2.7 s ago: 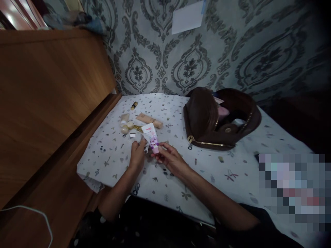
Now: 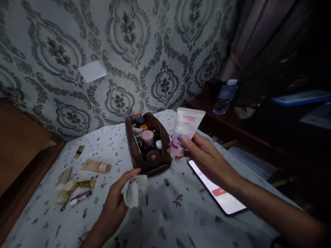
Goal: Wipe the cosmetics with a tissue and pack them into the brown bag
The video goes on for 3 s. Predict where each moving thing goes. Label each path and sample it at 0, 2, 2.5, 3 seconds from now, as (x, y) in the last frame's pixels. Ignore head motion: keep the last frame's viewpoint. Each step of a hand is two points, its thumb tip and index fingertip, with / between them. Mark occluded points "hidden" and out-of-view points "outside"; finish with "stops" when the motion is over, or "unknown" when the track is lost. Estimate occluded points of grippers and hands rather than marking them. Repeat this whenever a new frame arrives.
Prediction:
white and pink cream tube: (185, 131) (154, 88) (138, 107) (137, 112)
crumpled white tissue: (134, 190) hidden hidden (144, 178)
right hand: (177, 136)/(170, 142) (150, 92)/(154, 92) (136, 104)/(137, 104) (139, 110)/(134, 101)

